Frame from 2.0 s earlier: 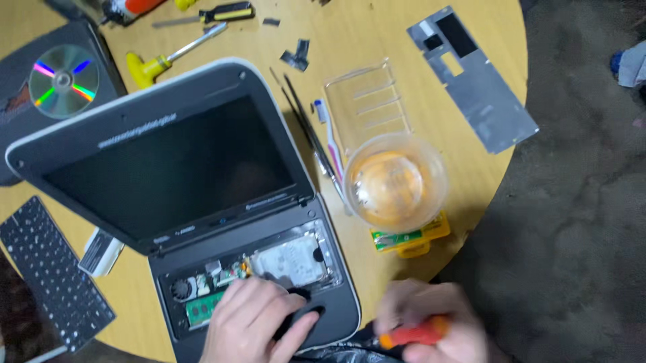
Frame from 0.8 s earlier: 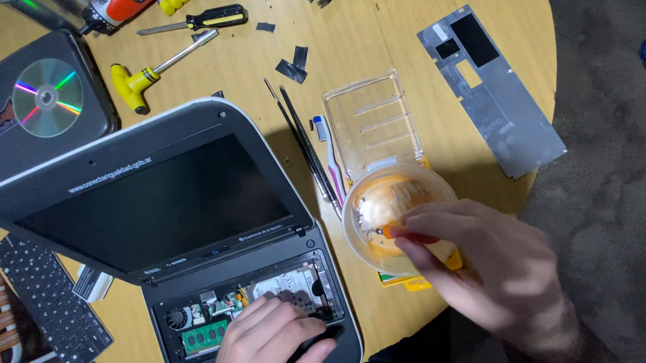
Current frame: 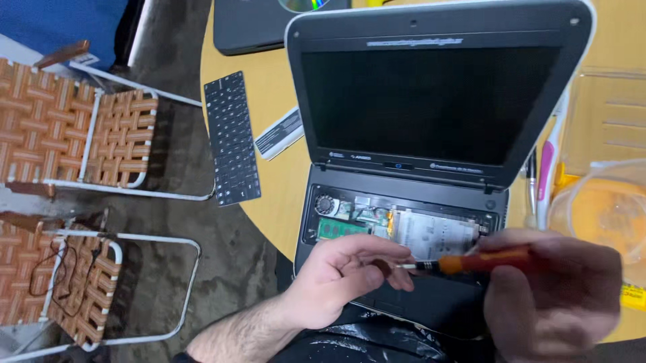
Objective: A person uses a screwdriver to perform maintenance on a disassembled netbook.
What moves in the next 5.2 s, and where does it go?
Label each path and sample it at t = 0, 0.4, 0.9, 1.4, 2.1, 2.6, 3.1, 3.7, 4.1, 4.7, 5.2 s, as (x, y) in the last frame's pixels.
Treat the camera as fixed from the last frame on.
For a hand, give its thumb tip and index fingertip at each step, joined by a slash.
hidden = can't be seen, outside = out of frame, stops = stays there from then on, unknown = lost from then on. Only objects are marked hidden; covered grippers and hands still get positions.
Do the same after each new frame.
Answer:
red and orange precision screwdriver: (474, 262) (450, 252) (478, 271) (460, 280) (435, 277) (414, 237) (401, 241) (384, 244) stops
tiny metal screw: (398, 266) (374, 258) (379, 252) (379, 255) (366, 253) hidden hidden hidden hidden hidden hidden
left hand: (386, 271)/(408, 252) (378, 259)/(386, 252) (381, 252)/(387, 247) (383, 256)/(388, 249) (375, 257)/(385, 242) (342, 233)/(350, 224) (350, 245)/(365, 228) (353, 247)/(367, 231) (369, 252)/(370, 219) (366, 248)/(365, 222) (354, 230)/(353, 223)
right hand: (501, 258)/(538, 239) (471, 249)/(501, 233) (510, 289)/(515, 263) (463, 299)/(494, 269) (434, 289)/(456, 266) (395, 235)/(407, 219) (387, 244)/(388, 226) (371, 250)/(368, 232) (365, 250)/(364, 239) stops

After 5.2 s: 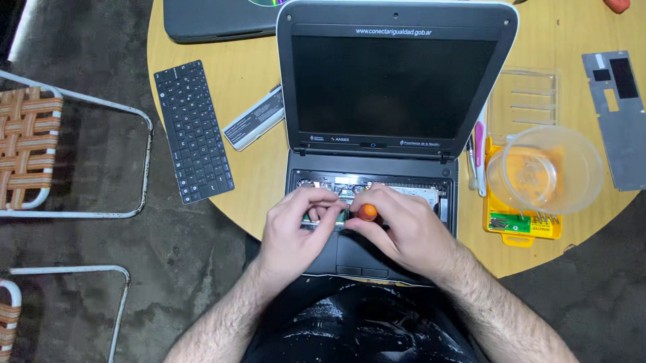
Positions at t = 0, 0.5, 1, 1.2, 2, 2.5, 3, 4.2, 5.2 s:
red and orange precision screwdriver: (366, 212) (373, 212) (383, 205) (383, 204) (367, 214) (369, 209) (355, 214) (360, 214) (404, 288)
left hand: (338, 207)/(338, 199) (342, 222)/(349, 205) (343, 220)/(349, 204) (342, 219)/(349, 203) (364, 227)/(354, 200) (364, 222)/(364, 205) (364, 237)/(362, 215) (360, 219)/(351, 219) (394, 284)/(385, 277)
right hand: (354, 222)/(351, 209) (359, 221)/(360, 210) (368, 210)/(370, 200) (366, 208)/(369, 200) (351, 224)/(352, 207) (354, 219)/(350, 197) (352, 220)/(351, 215) (351, 220)/(356, 217) (394, 308)/(397, 278)

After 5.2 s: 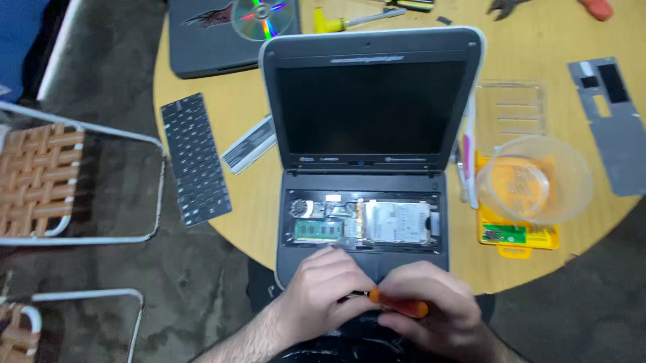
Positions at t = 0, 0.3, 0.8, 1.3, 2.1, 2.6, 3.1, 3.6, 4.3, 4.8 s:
red and orange precision screwdriver: (392, 302) (445, 300) (535, 272) (559, 202) (533, 202) (559, 198) (516, 232) (404, 201) (407, 202) (409, 209)
left hand: (381, 298)/(374, 292) (431, 297)/(415, 287) (516, 276)/(492, 257) (498, 205)/(496, 195) (500, 210)/(496, 199) (501, 214)/(497, 201) (442, 221)/(443, 197) (347, 234)/(358, 212) (348, 220)/(351, 213) (346, 217)/(350, 211)
right hand: (383, 322)/(385, 292) (435, 313)/(447, 287) (531, 293)/(542, 268) (546, 217)/(563, 191) (523, 212)/(532, 193) (544, 208)/(561, 188) (522, 241)/(538, 216) (426, 188)/(419, 183) (424, 194)/(421, 186) (422, 204)/(424, 196)

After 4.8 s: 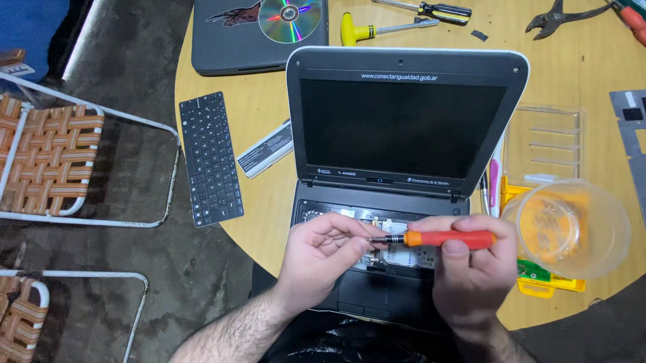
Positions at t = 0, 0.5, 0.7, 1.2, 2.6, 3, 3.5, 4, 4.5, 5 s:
red and orange precision screwdriver: (436, 239) (426, 262) (426, 268) (436, 259) (392, 188) (378, 195) (379, 196) (398, 183) (409, 185) (413, 196)
tiny metal screw: (368, 240) (366, 244) (366, 245) (371, 240) hidden hidden hidden (348, 216) stops
left hand: (367, 240)/(372, 234) (364, 245)/(367, 240) (364, 245)/(367, 240) (357, 244)/(362, 226) (324, 221)/(327, 206) (326, 223)/(328, 206) (327, 224)/(329, 206) (354, 223)/(351, 203) (353, 217)/(351, 211) (350, 219)/(349, 211)
right hand: (452, 237)/(453, 226) (419, 269)/(450, 255) (414, 281)/(446, 262) (429, 266)/(453, 251) (384, 190)/(385, 177) (369, 200)/(371, 185) (369, 202)/(372, 187) (402, 175)/(402, 167) (419, 177)/(417, 168) (413, 196)/(423, 182)

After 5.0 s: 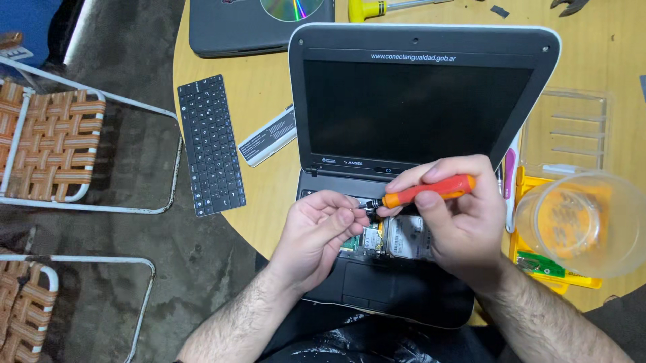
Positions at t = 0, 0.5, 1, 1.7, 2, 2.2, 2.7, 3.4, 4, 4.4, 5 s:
red and orange precision screwdriver: (422, 193) (420, 222) (418, 226) (423, 188) (397, 196) (391, 197) stops
left hand: (354, 214)/(353, 205) (353, 217)/(354, 208) (354, 219)/(354, 207) (337, 200)/(334, 183) (340, 203)/(346, 192) stops
right hand: (422, 193)/(432, 178) (409, 235)/(421, 215) (406, 241)/(421, 218) (408, 190)/(417, 172) (379, 203)/(384, 187) (380, 203)/(380, 187) (379, 204)/(378, 187) (379, 206)/(377, 191) stops

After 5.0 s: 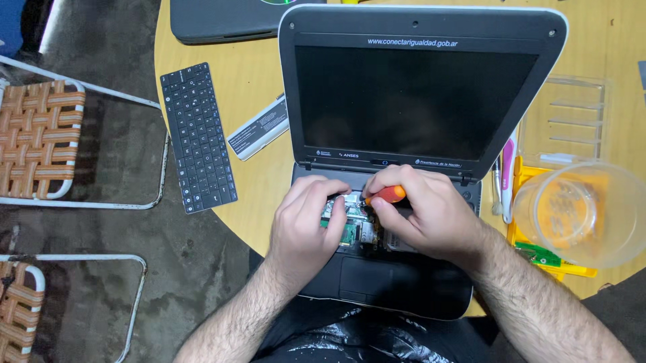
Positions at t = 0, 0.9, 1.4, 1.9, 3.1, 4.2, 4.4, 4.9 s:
red and orange precision screwdriver: (387, 195) (376, 195) (352, 200) (361, 199) (358, 202) (357, 199) (361, 203) (355, 201)
left hand: (336, 196)/(347, 188) (362, 208)/(361, 186) (356, 208)/(363, 193) (370, 210)/(369, 196) (355, 209)/(364, 201) (367, 213)/(362, 201) (362, 209)/(376, 193) (361, 208)/(363, 199)
right hand: (376, 199)/(370, 187) (356, 214)/(352, 174) (351, 205)/(345, 190) (343, 215)/(365, 198) (354, 208)/(341, 192) (348, 209)/(353, 193) (352, 210)/(351, 200) (351, 209)/(347, 195)

